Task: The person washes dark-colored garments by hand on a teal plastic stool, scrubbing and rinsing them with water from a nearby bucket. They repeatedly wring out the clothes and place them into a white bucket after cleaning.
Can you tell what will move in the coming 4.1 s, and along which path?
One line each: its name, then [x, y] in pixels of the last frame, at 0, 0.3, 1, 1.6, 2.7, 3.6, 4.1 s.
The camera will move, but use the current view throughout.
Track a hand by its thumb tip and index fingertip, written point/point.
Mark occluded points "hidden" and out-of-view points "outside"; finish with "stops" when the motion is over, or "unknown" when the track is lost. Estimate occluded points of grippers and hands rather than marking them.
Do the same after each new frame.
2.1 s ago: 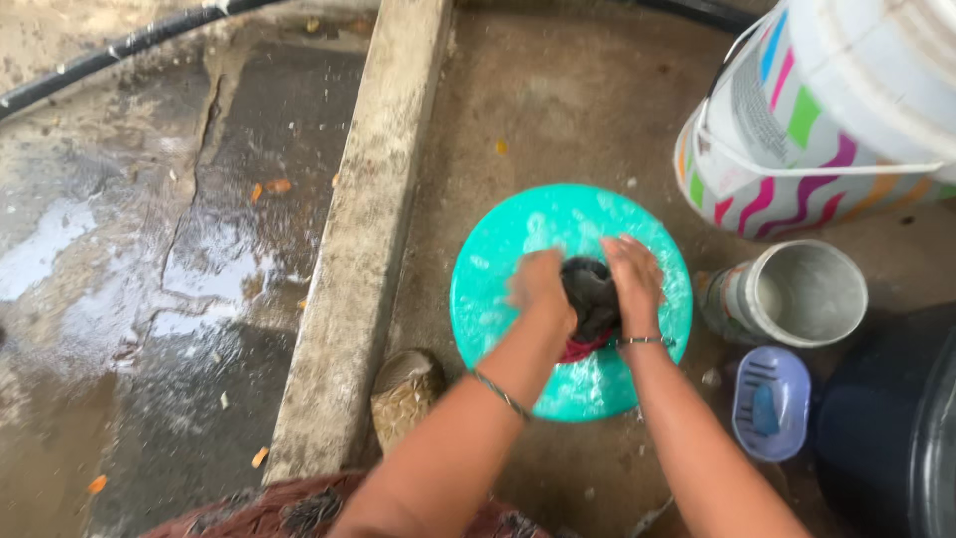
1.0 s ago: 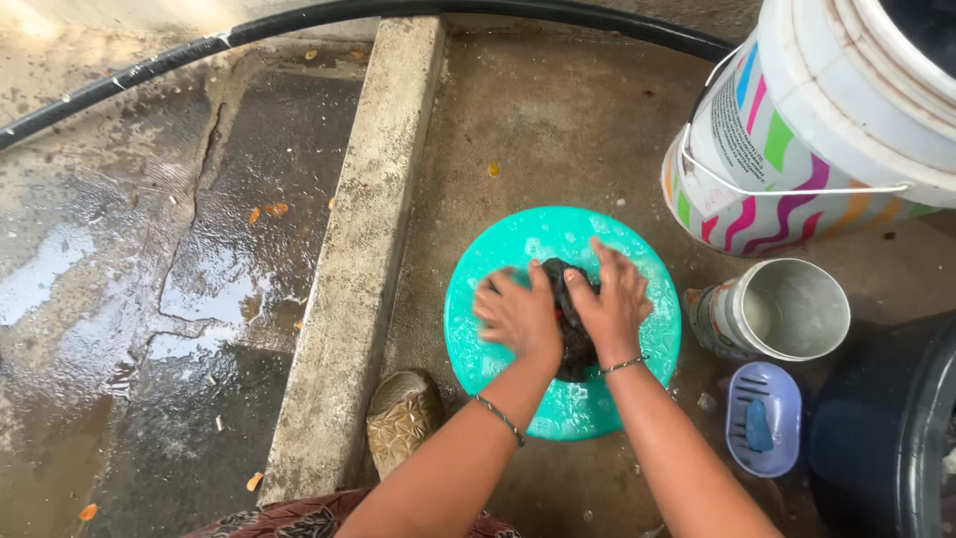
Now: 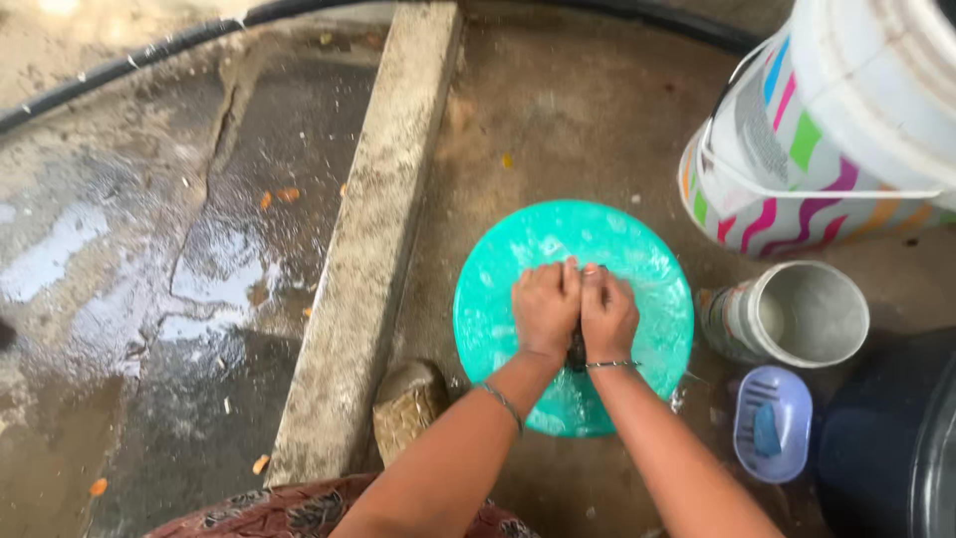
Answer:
black garment with red trim: [578, 329] [580, 309] [664, 379] [614, 457] [588, 363] [595, 305] [598, 283]
left hand: [579, 257]/[563, 270] [563, 262]/[549, 257] [617, 329]/[594, 270] [625, 388]/[605, 270] [610, 334]/[618, 311] [511, 285]/[507, 284] [512, 313]/[507, 309]
right hand: [589, 267]/[586, 271] [621, 297]/[626, 268] [861, 318]/[916, 269] [655, 404]/[701, 343] [644, 332]/[650, 290] outside [665, 278]/[663, 261]

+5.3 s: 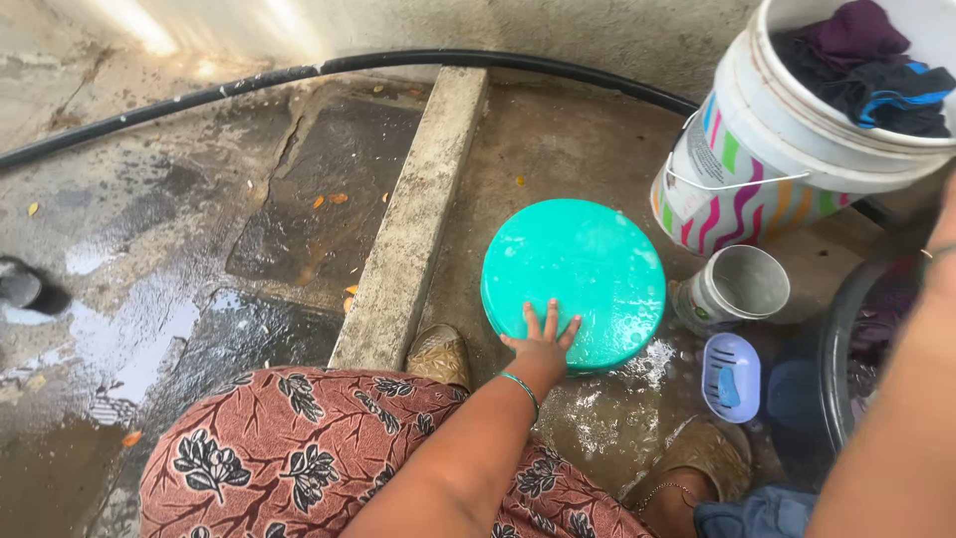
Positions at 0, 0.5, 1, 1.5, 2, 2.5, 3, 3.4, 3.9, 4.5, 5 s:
black garment with red trim: hidden [583, 273] [583, 273] [595, 266] [599, 263] [604, 260] [841, 157] [667, 245] [676, 184] [944, 167] [577, 264]
left hand: [561, 374]/[579, 315] [556, 351]/[569, 312] [568, 309]/[565, 318] [564, 270]/[573, 288] [551, 308]/[550, 308] [540, 319]/[538, 312] [551, 319]/[547, 307] [549, 320]/[544, 300] [551, 323]/[549, 303] [552, 322]/[546, 304] [559, 338]/[552, 303]
right hand: [898, 160]/[921, 135] [585, 332]/[587, 300] [585, 326]/[619, 296] [630, 281]/[628, 281] [742, 229]/[754, 211] [649, 247]/[653, 232] [665, 260]/[671, 236] [704, 236]/[704, 223] [638, 300]/[643, 271] outside [590, 314]/[616, 297]

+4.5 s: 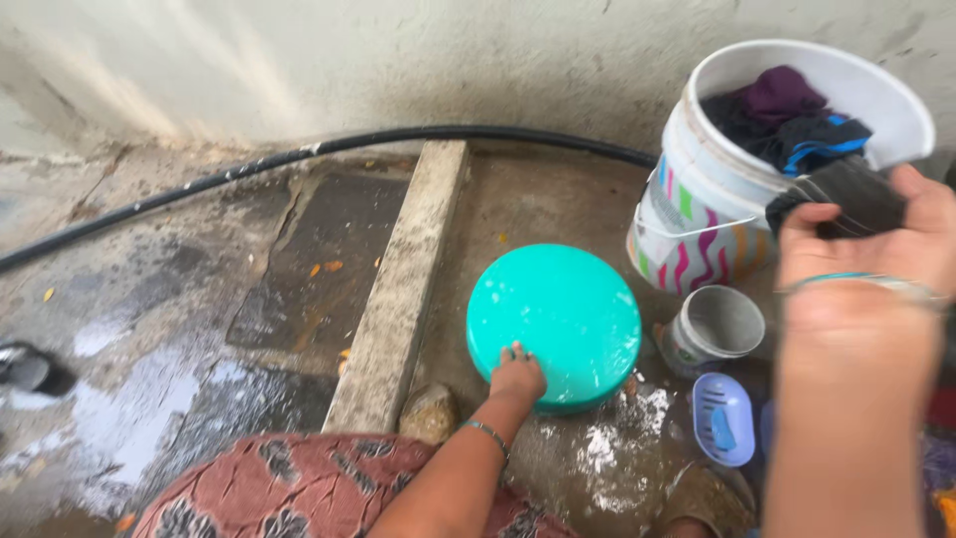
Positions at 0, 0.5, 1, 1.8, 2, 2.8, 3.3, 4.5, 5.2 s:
black garment with red trim: [839, 202] [556, 310] [555, 314] [604, 277] [568, 297] [566, 295] [842, 191] [611, 286] [561, 302]
left hand: [535, 369]/[529, 352] [543, 385]/[534, 351] [568, 375]/[556, 342] [548, 381]/[555, 368] [546, 383]/[557, 357] [551, 383]/[555, 349] [557, 388]/[559, 347] [553, 390]/[546, 346] [553, 385]/[548, 345]
right hand: [904, 177]/[884, 174] [571, 359]/[597, 339] [561, 352]/[577, 347] [593, 348]/[598, 333] [608, 318]/[608, 308] [599, 308]/[600, 298] [690, 251]/[697, 239] [656, 266]/[652, 260] [581, 350]/[588, 343]

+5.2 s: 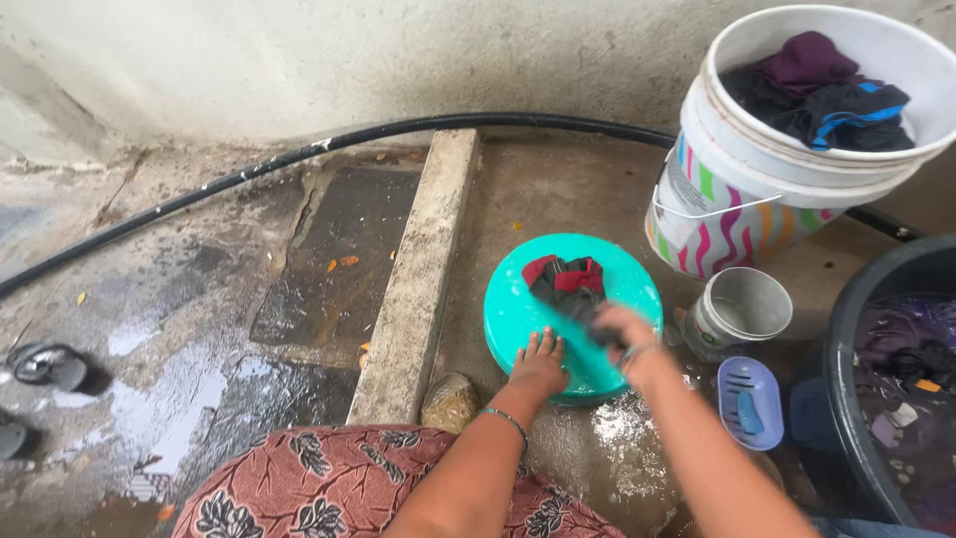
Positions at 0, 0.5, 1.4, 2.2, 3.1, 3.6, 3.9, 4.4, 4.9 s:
black garment with red trim: [572, 291] [854, 198] [572, 300] [578, 310] [570, 293] [863, 217] [551, 299] [588, 284] [635, 266]
left hand: [567, 375]/[560, 336] [568, 369]/[559, 339] [560, 340]/[564, 322] [552, 340]/[555, 345] [536, 350]/[540, 339] [538, 350]/[542, 343] [534, 355]/[539, 338] stops
right hand: [594, 340]/[601, 332] [722, 222]/[792, 211] [574, 335]/[578, 333] [571, 365]/[574, 356] [616, 313]/[616, 308] [688, 274]/[728, 245] [577, 338]/[584, 324] [840, 190]/[850, 190] [713, 234]/[709, 244]

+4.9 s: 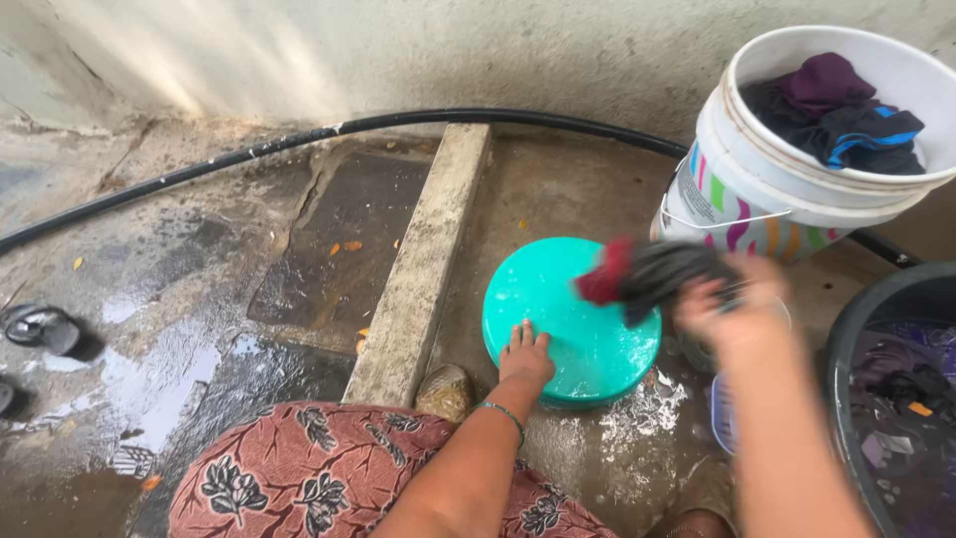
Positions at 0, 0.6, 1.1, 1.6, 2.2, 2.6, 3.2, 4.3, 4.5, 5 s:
black garment with red trim: [653, 275] [579, 316] [586, 318] [663, 263] [571, 311] [574, 303] [579, 291] [659, 270] [892, 222] [581, 301]
left hand: [544, 359]/[545, 337] [553, 363]/[550, 342] [553, 363]/[514, 402] [549, 312]/[537, 300] [547, 353]/[549, 335] [552, 353]/[548, 325] [580, 321]/[572, 281] [553, 253]/[560, 255] [542, 277]/[539, 278] [547, 326]/[545, 303]
right hand: [735, 249]/[730, 259] [591, 387]/[590, 356] [586, 360]/[616, 351] [728, 262]/[730, 264] [593, 343]/[598, 323] unknown

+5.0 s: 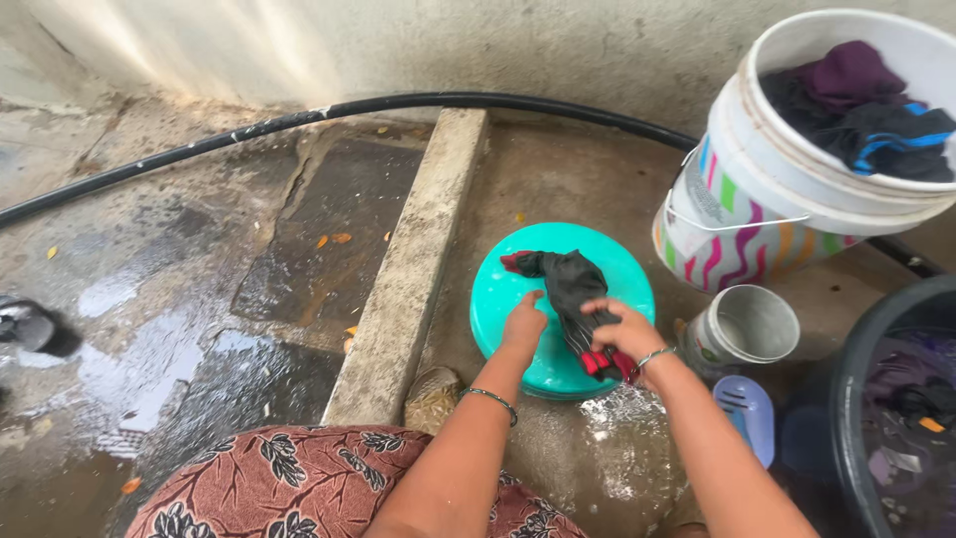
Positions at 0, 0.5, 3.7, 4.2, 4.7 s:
black garment with red trim: [577, 299] [623, 263] [598, 291] [745, 227] [778, 257]
left hand: [540, 320]/[538, 296] [586, 286]/[567, 253] [552, 346]/[547, 331] [545, 344]/[543, 325] [549, 341]/[543, 322]
right hand: [597, 345]/[584, 315] [658, 250]/[642, 203] [623, 325]/[621, 312] [679, 280]/[697, 272] [832, 257]/[819, 240]

